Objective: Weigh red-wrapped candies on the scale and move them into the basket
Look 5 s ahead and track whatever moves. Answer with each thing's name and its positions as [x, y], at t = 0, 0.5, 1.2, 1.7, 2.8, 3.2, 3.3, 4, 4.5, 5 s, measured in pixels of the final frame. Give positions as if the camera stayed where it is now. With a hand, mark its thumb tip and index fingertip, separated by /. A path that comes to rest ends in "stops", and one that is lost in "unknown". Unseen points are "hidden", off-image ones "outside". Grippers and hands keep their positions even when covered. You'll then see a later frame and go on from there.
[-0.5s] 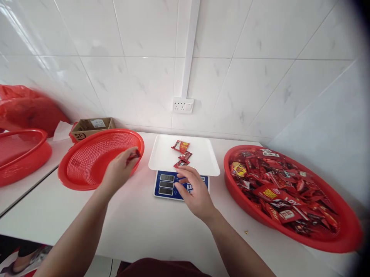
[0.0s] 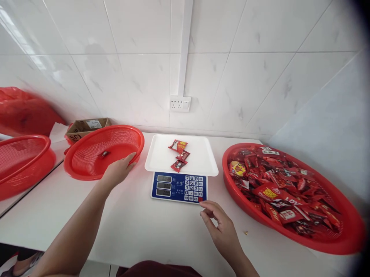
red plastic basket: [105, 152] [127, 151] stops
red and yellow candy packet: [180, 145] [183, 143] [113, 157] stops
red and black candy: [183, 156] [183, 156] [183, 156] [185, 154] [125, 155] stops
left hand: [135, 162]/[135, 154] [188, 150]/[187, 148] [173, 156]/[173, 150] [182, 158]/[186, 157] [190, 182]/[190, 174] [185, 182]/[187, 177] [185, 183]/[187, 178] [182, 184]/[186, 179] [185, 189]/[189, 184] [184, 192]/[190, 185]
right hand: [203, 212]/[198, 206] [192, 217]/[187, 213] [189, 219]/[183, 216] [192, 222]/[187, 220] [271, 192]/[277, 173] [294, 174]/[319, 161] [295, 171]/[318, 160] [287, 159]/[293, 148] [266, 170]/[265, 159] [272, 163]/[270, 158]

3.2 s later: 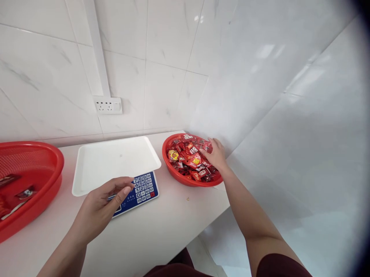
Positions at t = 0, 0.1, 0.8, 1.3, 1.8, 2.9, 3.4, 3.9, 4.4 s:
red candy with white label: hidden hidden hidden hidden [191, 142] [99, 171] [99, 171] [99, 171] [100, 169]
red and yellow candy packet: [173, 155] [173, 155] [173, 155] [173, 155] [173, 155] [172, 154] [170, 146] [117, 158] [117, 158]
left hand: [129, 188]/[132, 182] [129, 189]/[132, 182] [127, 191]/[131, 185] [130, 195]/[135, 188] [131, 198]/[136, 188] [124, 213]/[129, 206] [118, 222]/[125, 213] [106, 221]/[113, 210] [108, 177]/[107, 173]
right hand: [201, 149]/[208, 138] [201, 147]/[207, 138] [195, 141]/[196, 133] [188, 151]/[187, 144] [190, 146]/[188, 143] [173, 155]/[166, 148] [172, 147]/[171, 144] [132, 169]/[128, 157] [133, 166]/[127, 161]

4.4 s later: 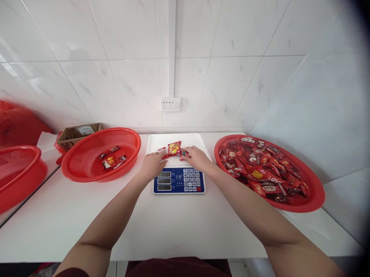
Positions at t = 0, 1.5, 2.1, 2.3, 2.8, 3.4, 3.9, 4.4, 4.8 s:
small orange-red candy: hidden hidden hidden hidden hidden hidden [218, 146] [174, 159] [174, 159]
left hand: [166, 159]/[165, 156] [163, 186]/[162, 180] [167, 188]/[167, 183] [164, 190]/[165, 185] [167, 187]/[169, 183] [169, 190]/[171, 185] [165, 191]/[169, 185] [163, 200]/[166, 194] [168, 210]/[172, 207]
right hand: [185, 156]/[181, 150] [242, 170]/[233, 169] [237, 163]/[236, 156] [238, 162]/[235, 155] [248, 154]/[242, 151] [234, 152]/[232, 153] [217, 148]/[215, 148] [184, 152]/[176, 145] [235, 148]/[235, 143]

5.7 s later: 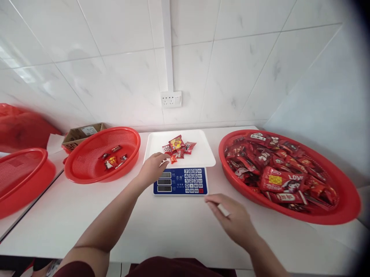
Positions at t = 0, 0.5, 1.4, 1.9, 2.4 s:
small orange-red candy: [173, 159] [177, 164] [225, 215] [219, 211] [203, 195]
left hand: [168, 161]/[171, 159] [181, 169]/[180, 167] [224, 216]/[227, 209] [224, 218]/[223, 205] [194, 201]/[199, 193]
right hand: [211, 204]/[204, 202] [209, 217]/[201, 207] [228, 214]/[220, 201] [221, 213]/[218, 211] [207, 195]/[203, 192]

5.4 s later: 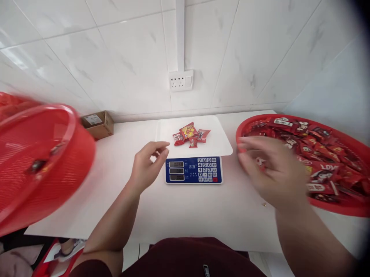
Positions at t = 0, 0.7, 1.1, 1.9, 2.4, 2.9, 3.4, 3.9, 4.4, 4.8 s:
red plastic basket: [64, 167] [64, 167] [64, 167] [64, 167] [96, 159] [112, 151] stops
red candy with white label: [178, 138] [181, 141] [180, 144] [144, 136] [116, 144] stops
red candy with black and white print: [202, 135] [203, 139] [203, 139] [203, 139] [203, 139] [203, 139] [203, 139] [203, 139] [201, 140] [185, 144]
red and yellow candy packet: [188, 132] [188, 132] [188, 132] [188, 132] [188, 132] [188, 132] [186, 134] [109, 156] stops
small red candy: [193, 142] [193, 142] [193, 142] [193, 142] [193, 142] [193, 142] [193, 142] [193, 142] [195, 141] [186, 161]
left hand: [168, 151]/[171, 146] [188, 145]/[187, 132] [186, 140]/[184, 129] [152, 138]/[146, 126] [137, 160]/[130, 155] [165, 140]/[165, 130] [183, 141]/[190, 125] [181, 145]/[182, 137] [191, 146]/[198, 140] [192, 152]/[192, 134]
right hand: [238, 152]/[237, 140] [202, 143]/[200, 137] [210, 144]/[205, 137] [199, 203]/[191, 198] [198, 205]/[190, 200] [196, 208]/[189, 204] [197, 207]/[189, 204] [210, 152]/[203, 146] [206, 140]/[200, 137] [197, 143]/[187, 140]

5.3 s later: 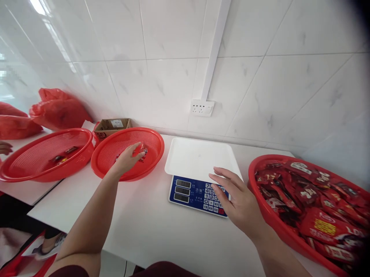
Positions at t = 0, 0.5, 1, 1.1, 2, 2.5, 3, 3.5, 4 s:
red candy with black and white print: [158, 154] [130, 147] stops
small red candy: [159, 171] [132, 163] stops
red and cream candy packet: hidden hidden hidden [287, 191] [320, 183] [234, 191] [208, 161] stops
small dark red candy: hidden hidden hidden hidden hidden [224, 176] [190, 155] [193, 156] [193, 156]
right hand: [217, 187]/[209, 177] [322, 201]/[308, 189] [279, 192]/[284, 174] [290, 190]/[285, 179] [344, 182]/[337, 174] [244, 181]/[238, 178] [220, 162]/[225, 146] [349, 196]/[345, 184] [336, 195]/[331, 187]

